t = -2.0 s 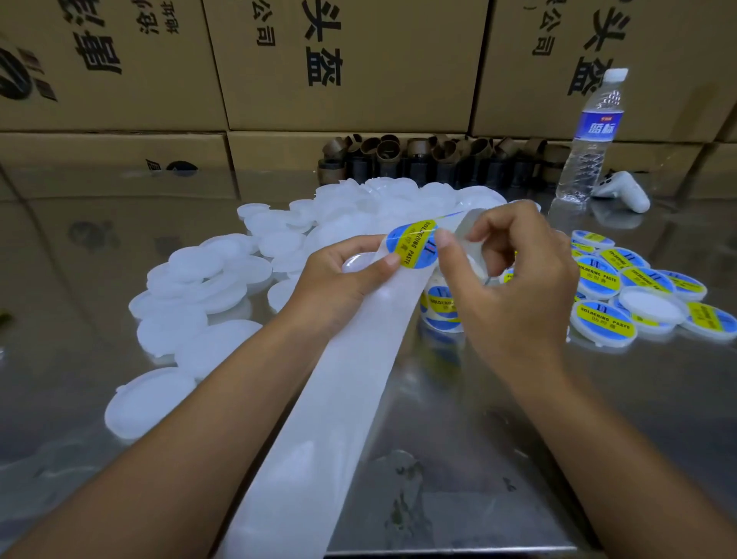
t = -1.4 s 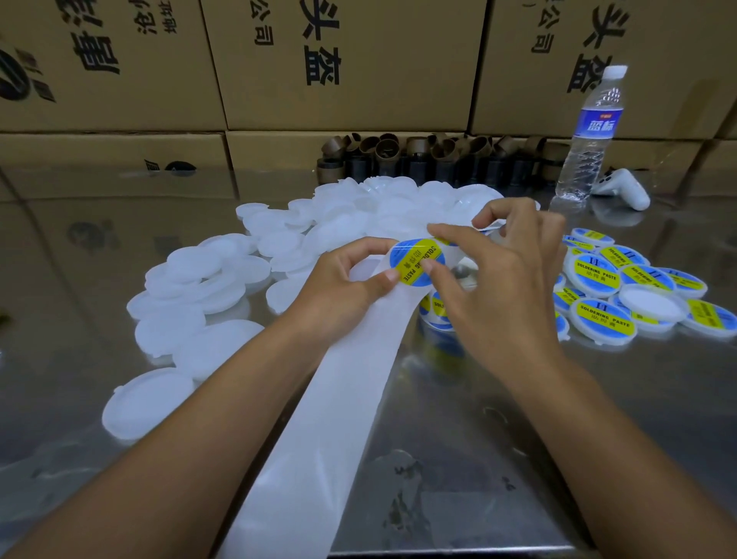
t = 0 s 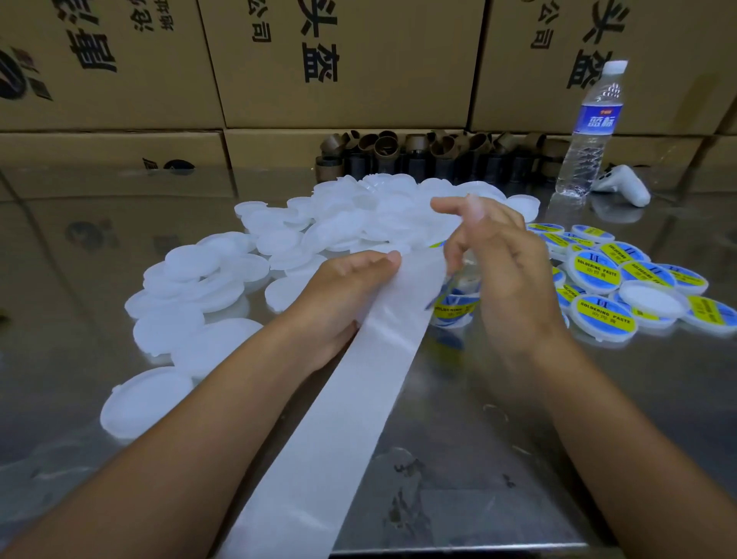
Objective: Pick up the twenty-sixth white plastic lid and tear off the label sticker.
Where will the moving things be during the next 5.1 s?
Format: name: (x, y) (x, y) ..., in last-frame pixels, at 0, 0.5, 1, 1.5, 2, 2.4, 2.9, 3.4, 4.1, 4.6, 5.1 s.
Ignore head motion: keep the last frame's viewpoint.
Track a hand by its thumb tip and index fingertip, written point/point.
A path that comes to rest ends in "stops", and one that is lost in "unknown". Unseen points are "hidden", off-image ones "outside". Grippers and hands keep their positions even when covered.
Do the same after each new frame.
white plastic lid: hidden (364, 255) (398, 282) (404, 294) (403, 297) (403, 295) (404, 296) (405, 295) (405, 291) (405, 287) (397, 265)
label roll with white backing strip: (366, 369) (376, 402) stops
round blue and yellow sticker: hidden (496, 146) (423, 231) (408, 291) (403, 295) (404, 296) (405, 297) (405, 296) (405, 291) (405, 286) (397, 265)
left hand: (397, 256)/(411, 271) (347, 200)/(377, 213) (371, 205)/(430, 237) (376, 210)/(450, 256) (376, 208)/(452, 273) (373, 208)/(449, 267) (375, 210)/(450, 263) (375, 209)/(446, 257) (371, 202)/(445, 251) (381, 207)/(439, 248) (402, 240)/(425, 222)
right hand: (461, 201)/(439, 275) (476, 213)/(511, 145) (449, 219)/(420, 195) (413, 266)/(378, 271) (399, 273)/(367, 284) (398, 277)/(368, 284) (400, 277)/(371, 279) (400, 276)/(370, 276) (392, 273)/(368, 253) (400, 270)/(420, 186) (427, 243)/(429, 206)

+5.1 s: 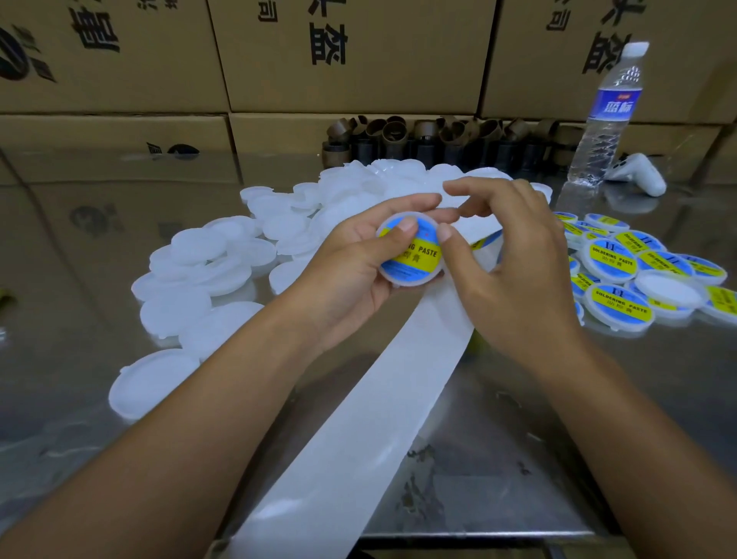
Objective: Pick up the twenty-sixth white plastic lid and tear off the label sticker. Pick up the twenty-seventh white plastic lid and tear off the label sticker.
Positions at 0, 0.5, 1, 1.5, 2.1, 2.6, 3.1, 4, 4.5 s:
white plastic lid: (410, 249) (412, 237) (429, 218) (426, 205) (583, 177) (582, 222) (549, 229) stops
white plastic lid: (290, 278) (290, 278) (290, 278) (290, 278) hidden hidden (308, 273) (412, 244) (381, 241)
round blue and yellow sticker: (410, 249) (412, 237) (429, 218) (426, 205) (582, 176) (582, 220) (549, 227) stops
left hand: (415, 223)/(441, 204) (411, 204)/(439, 192) (417, 212)/(419, 223) (421, 220)/(423, 210) (337, 226)/(348, 207) (309, 272)/(305, 249) (317, 268)/(296, 245) (402, 224)/(397, 203) (392, 207)/(399, 209)
right hand: (443, 226)/(445, 187) (434, 221)/(437, 237) (423, 226)/(446, 238) (432, 222)/(445, 244) (601, 184)/(573, 193) (587, 236)/(592, 221) (582, 244)/(584, 224) (428, 235)/(433, 247) (502, 195)/(499, 186)

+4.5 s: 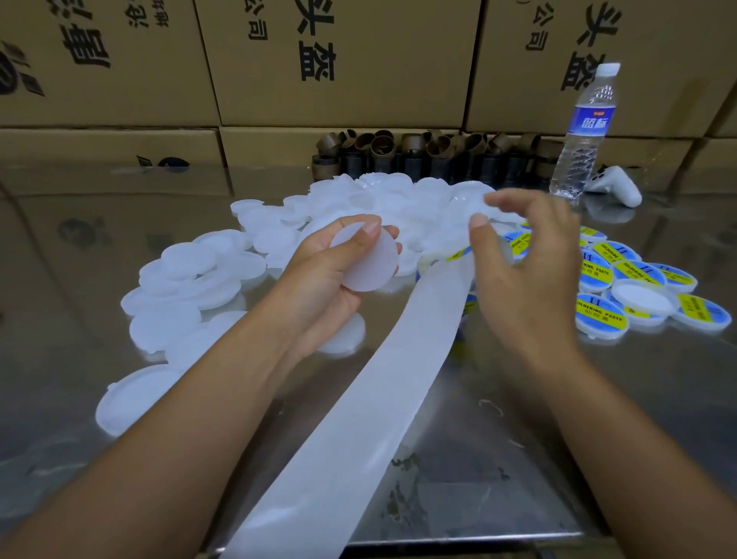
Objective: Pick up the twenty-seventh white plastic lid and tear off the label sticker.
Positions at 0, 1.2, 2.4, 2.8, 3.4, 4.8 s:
white plastic lid: (364, 257) (369, 273) (351, 261) hidden hidden (376, 296)
label roll with white backing strip: (391, 378) (368, 368) (314, 366) (307, 365) (297, 371) (410, 368)
round blue and yellow sticker: (459, 254) (439, 243) (407, 274) (412, 278) (392, 290) hidden
left hand: (377, 223)/(383, 225) (415, 261)/(421, 267) (387, 264)/(394, 249) (391, 261)/(420, 260) (383, 270)/(410, 265) (413, 277)/(425, 275)
right hand: (479, 212)/(477, 203) (467, 208)/(468, 229) (397, 267)/(397, 260) (398, 289)/(386, 255) (391, 295)/(380, 265) (492, 188)/(490, 226)

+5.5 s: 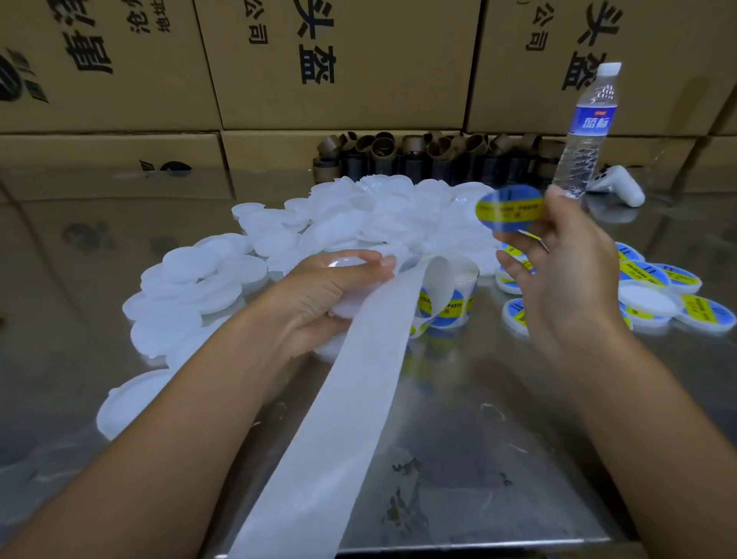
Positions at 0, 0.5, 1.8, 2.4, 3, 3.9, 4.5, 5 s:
white plastic lid: (351, 287) (354, 246) (374, 257) (373, 259) (376, 259) (394, 263) (417, 241) (408, 241)
label roll with white backing strip: (363, 375) (422, 410) stops
round blue and yellow sticker: (510, 207) (411, 203) (376, 255) (375, 257) (376, 258) (394, 261) (417, 240) (408, 241)
left hand: (398, 264)/(392, 262) (304, 187)/(381, 201) (389, 241)/(401, 214) (391, 242)/(402, 213) (396, 246)/(404, 217) (398, 229)/(427, 217) (411, 249)/(423, 237) (392, 234)/(407, 239)
right hand: (544, 191)/(524, 206) (444, 227)/(425, 217) (392, 261)/(390, 263) (393, 262)/(393, 262) (391, 259)/(395, 265) (409, 234)/(406, 263) (415, 240)/(431, 226) (414, 240)/(422, 215)

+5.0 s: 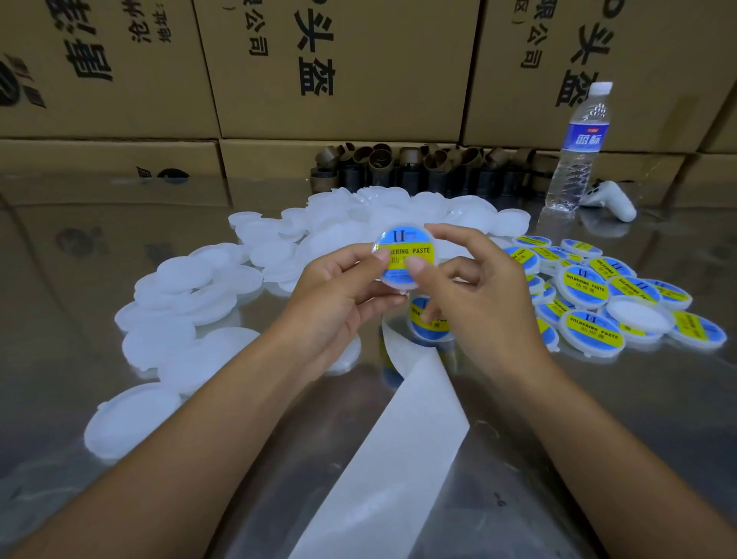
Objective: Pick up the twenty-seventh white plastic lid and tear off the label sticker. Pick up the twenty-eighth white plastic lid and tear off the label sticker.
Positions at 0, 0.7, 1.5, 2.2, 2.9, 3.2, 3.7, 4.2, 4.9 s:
white plastic lid: (404, 256) (523, 215) hidden hidden hidden hidden hidden hidden hidden
white plastic lid: (340, 353) (340, 353) (340, 353) (337, 337) (342, 274) (380, 265) (339, 266) (357, 297) (370, 309)
round blue and yellow sticker: (404, 256) (524, 215) hidden hidden hidden hidden hidden hidden hidden
left hand: (388, 248)/(403, 254) (355, 231)/(360, 242) (350, 291)/(347, 280) (374, 339)/(358, 305) (349, 256)/(350, 240) (375, 246)/(386, 242) (350, 240)/(357, 231) (372, 277)/(381, 274) (395, 268)/(414, 285)
right hand: (409, 255)/(417, 230) (542, 218)/(539, 188) (562, 268)/(568, 254) (563, 255)/(575, 236) (482, 239)/(487, 223) (390, 268)/(400, 247) (428, 256)/(433, 252) (385, 285)/(400, 317) (436, 244)/(431, 264)

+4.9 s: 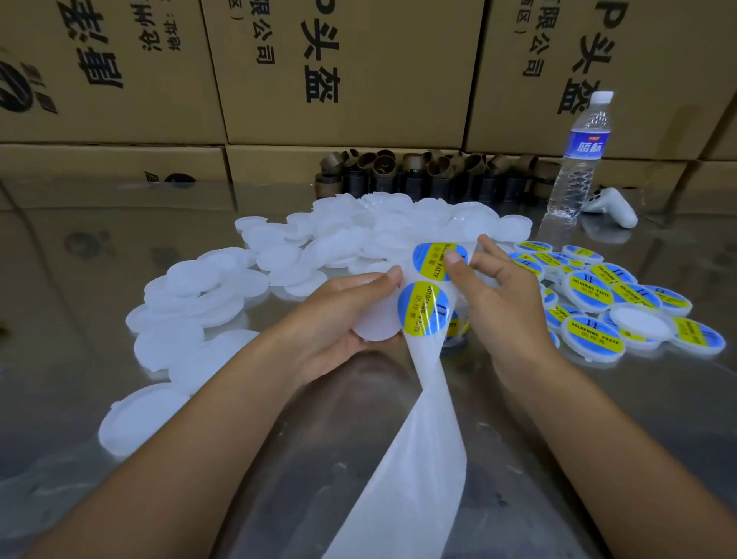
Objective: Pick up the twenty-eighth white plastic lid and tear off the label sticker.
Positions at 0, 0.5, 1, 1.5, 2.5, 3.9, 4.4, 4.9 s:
white plastic lid: (375, 313) (366, 302) (367, 307) (363, 310) (366, 268) (398, 292) stops
label roll with white backing strip: (428, 426) (421, 422) (426, 421) (420, 420) (409, 441) stops
round blue and yellow sticker: (423, 309) (412, 290) (410, 295) (404, 306) (436, 240) (409, 299) stops
left hand: (400, 274)/(417, 290) (400, 284)/(406, 279) (389, 265)/(410, 280) (384, 274)/(402, 283) (349, 245)/(388, 233) (386, 250)/(440, 267) (386, 251)/(442, 267) (408, 242)/(452, 268)
right hand: (440, 251)/(434, 271) (404, 280)/(413, 256) (406, 291)/(408, 263) (416, 251)/(401, 294) (444, 258)/(437, 211) (415, 293)/(378, 296) (412, 295)/(380, 296) (413, 293)/(381, 286)

